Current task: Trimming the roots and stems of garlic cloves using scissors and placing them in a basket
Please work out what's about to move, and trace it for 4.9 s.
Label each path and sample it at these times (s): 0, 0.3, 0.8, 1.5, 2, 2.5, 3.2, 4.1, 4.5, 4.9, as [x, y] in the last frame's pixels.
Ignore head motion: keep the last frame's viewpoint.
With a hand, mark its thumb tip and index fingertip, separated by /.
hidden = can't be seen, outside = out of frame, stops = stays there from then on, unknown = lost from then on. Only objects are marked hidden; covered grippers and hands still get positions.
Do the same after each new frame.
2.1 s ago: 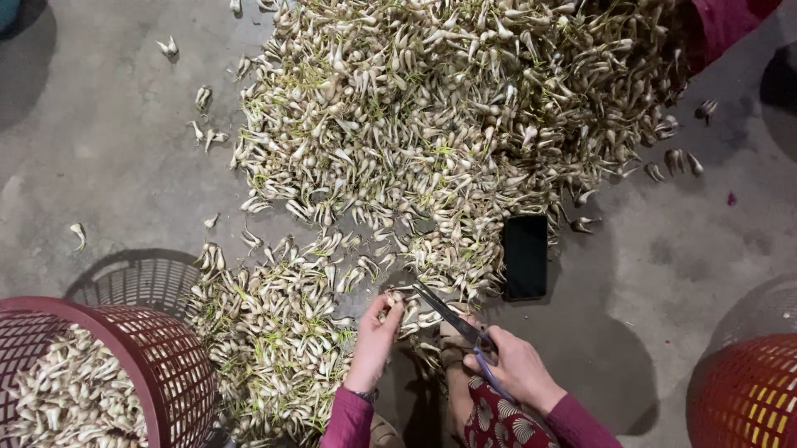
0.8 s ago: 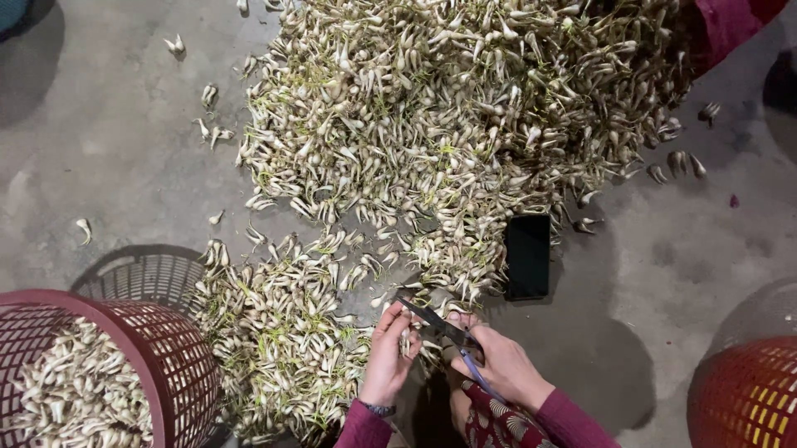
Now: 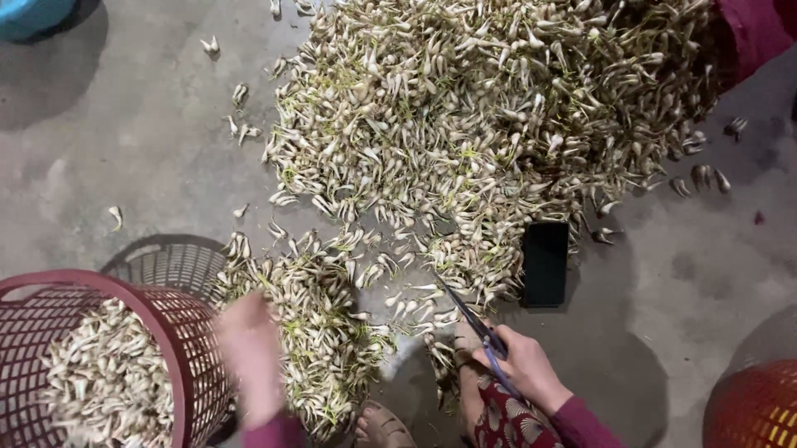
blue-handled scissors: [484, 335] [478, 338] [462, 345] [481, 339] [487, 339] [479, 341] [483, 340] [461, 347] [476, 342] [482, 342]
left hand: [265, 315]/[264, 290] [362, 265]/[355, 262] [403, 317]/[400, 302] [335, 297]/[330, 284] [352, 258]/[348, 259] [380, 295]/[376, 267] [345, 264]/[340, 264] [413, 324]/[413, 328] [394, 320]/[401, 318] [418, 329]/[412, 325]
right hand: [476, 351]/[495, 356] [474, 364]/[496, 362] [459, 366]/[471, 361] [475, 357]/[489, 360] [481, 355]/[497, 362] [474, 360]/[492, 367] [476, 353]/[489, 361] [461, 371]/[489, 365] [468, 356]/[490, 364] [473, 362]/[495, 365]

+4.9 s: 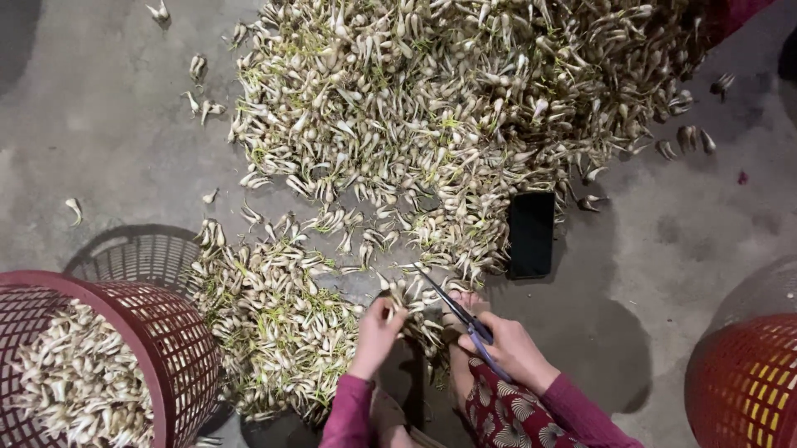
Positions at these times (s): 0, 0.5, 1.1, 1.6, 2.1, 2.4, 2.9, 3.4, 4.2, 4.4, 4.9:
blue-handled scissors: [468, 321] [452, 330] [470, 320] [464, 323] [507, 306] [527, 302] [516, 308] [507, 310] [495, 309] [496, 309] [485, 321]
left hand: [404, 312]/[398, 307] [405, 325]/[413, 312] [390, 283]/[382, 283] [405, 309]/[411, 296] [408, 290]/[414, 276] [384, 273]/[388, 256] [414, 272]/[409, 268] [94, 386]/[46, 403] [426, 300]/[419, 278] [434, 287]/[419, 279] [419, 298]/[418, 289]
right hand: [460, 341]/[482, 343] [450, 355]/[477, 344] [463, 344]/[488, 340] [459, 343]/[487, 342] [500, 321]/[512, 319] [519, 310]/[527, 316] [510, 317]/[518, 323] [501, 321]/[508, 325] [485, 319]/[494, 318] [489, 321]/[500, 323] [479, 339]/[499, 341]

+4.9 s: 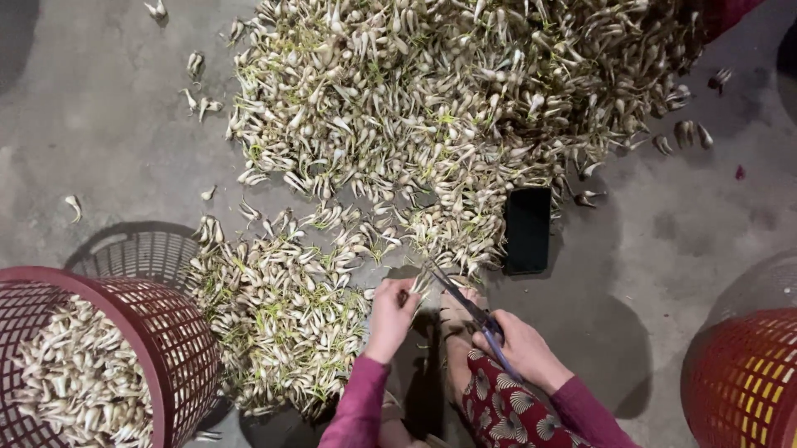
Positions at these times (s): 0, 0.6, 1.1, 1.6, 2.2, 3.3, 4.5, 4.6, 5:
blue-handled scissors: [481, 319] [465, 327] [467, 330] [476, 318] stops
garlic clove: [417, 286] [407, 302] [413, 312] hidden hidden hidden hidden hidden hidden
left hand: [415, 296]/[414, 287] [407, 317]/[414, 296] [410, 317]/[418, 309] [352, 257]/[352, 246] [362, 255]/[362, 245] [413, 281]/[403, 262] [356, 255]/[343, 248] [354, 257]/[345, 247] [339, 256]/[338, 247]
right hand: [474, 337]/[495, 339] [462, 356]/[485, 332] [460, 356]/[493, 344] [467, 342]/[496, 339] [467, 340]/[490, 334] [470, 337]/[493, 331] [464, 338]/[489, 334] stops

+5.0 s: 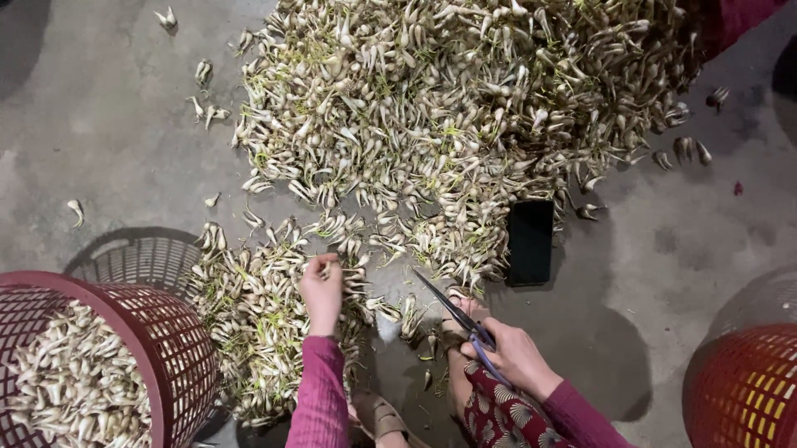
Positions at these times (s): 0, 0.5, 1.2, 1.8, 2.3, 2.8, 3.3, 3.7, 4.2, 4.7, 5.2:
blue-handled scissors: [470, 326] [470, 326] [477, 328] [466, 329] [468, 328] [458, 332] [468, 326] [465, 325] [455, 343] [457, 337] [476, 321]
garlic clove: hidden hidden hidden [385, 276] [395, 286] [408, 316] hidden hidden hidden hidden hidden
garlic clove: hidden hidden hidden hidden hidden hidden hidden hidden [377, 306] [377, 327] hidden
left hand: [339, 267]/[338, 257] [369, 268]/[367, 254] [388, 278]/[389, 271] [392, 286]/[385, 282] [398, 291]/[394, 283] [413, 324]/[415, 309] [368, 278]/[361, 272] [370, 280]/[367, 279] [375, 316]/[382, 298] [375, 323]/[382, 315] [375, 262]/[373, 261]
right hand: [463, 349]/[489, 349] [463, 350]/[488, 351] [468, 342]/[488, 344] [462, 352]/[485, 352] [464, 350]/[487, 350] [457, 357]/[485, 353] [460, 349]/[485, 349] [460, 351]/[486, 351] [449, 357]/[470, 360] [450, 359]/[477, 360] [470, 342]/[490, 342]

